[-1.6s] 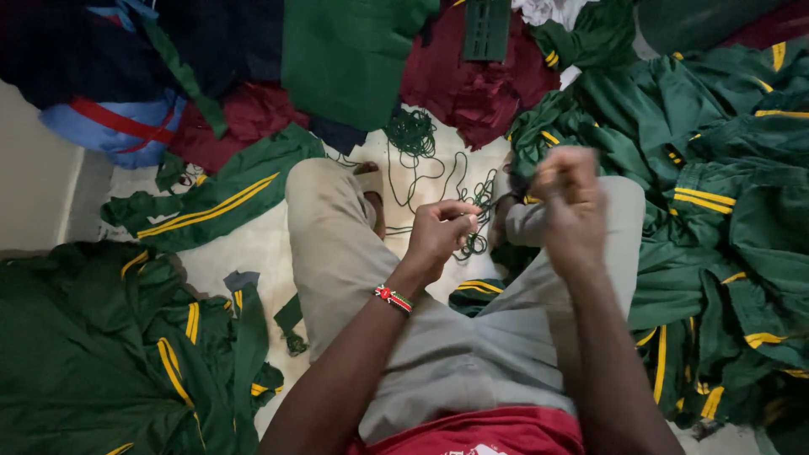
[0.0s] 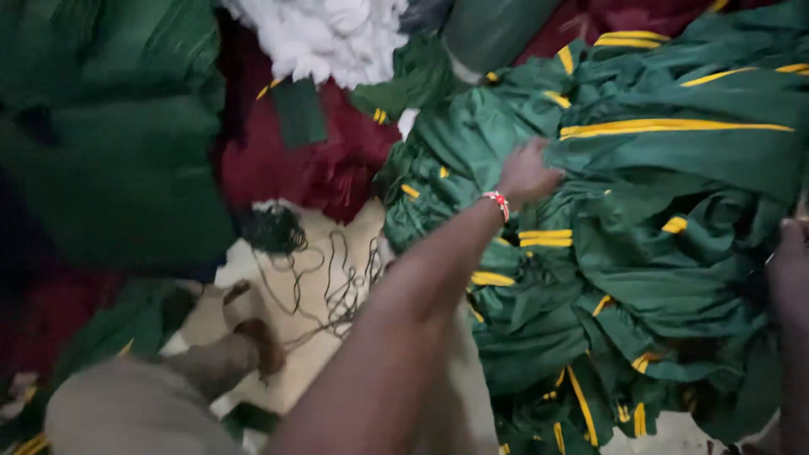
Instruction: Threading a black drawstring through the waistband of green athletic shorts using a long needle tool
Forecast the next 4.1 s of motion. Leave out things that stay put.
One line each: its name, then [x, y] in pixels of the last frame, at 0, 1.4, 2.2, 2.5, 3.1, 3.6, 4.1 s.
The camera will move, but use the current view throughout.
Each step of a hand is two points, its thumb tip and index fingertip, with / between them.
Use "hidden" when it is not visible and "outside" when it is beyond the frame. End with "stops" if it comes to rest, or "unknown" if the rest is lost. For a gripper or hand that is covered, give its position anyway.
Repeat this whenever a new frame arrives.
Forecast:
green shorts with yellow stripes: [531, 190] [233, 396] [299, 371] [283, 354] outside outside [275, 443]
long metal needle tool: hidden [318, 321] [374, 220] [234, 141] [180, 371] [242, 361] [295, 353]
black drawstring: hidden hidden [261, 422] [231, 425] [154, 434] [62, 446] [123, 432]
left hand: [563, 175]/[544, 145] [364, 445]/[371, 432] [171, 411]/[179, 393] [139, 428]/[150, 404] outside/[120, 408] [198, 453]/[228, 382] [251, 372]/[238, 360]

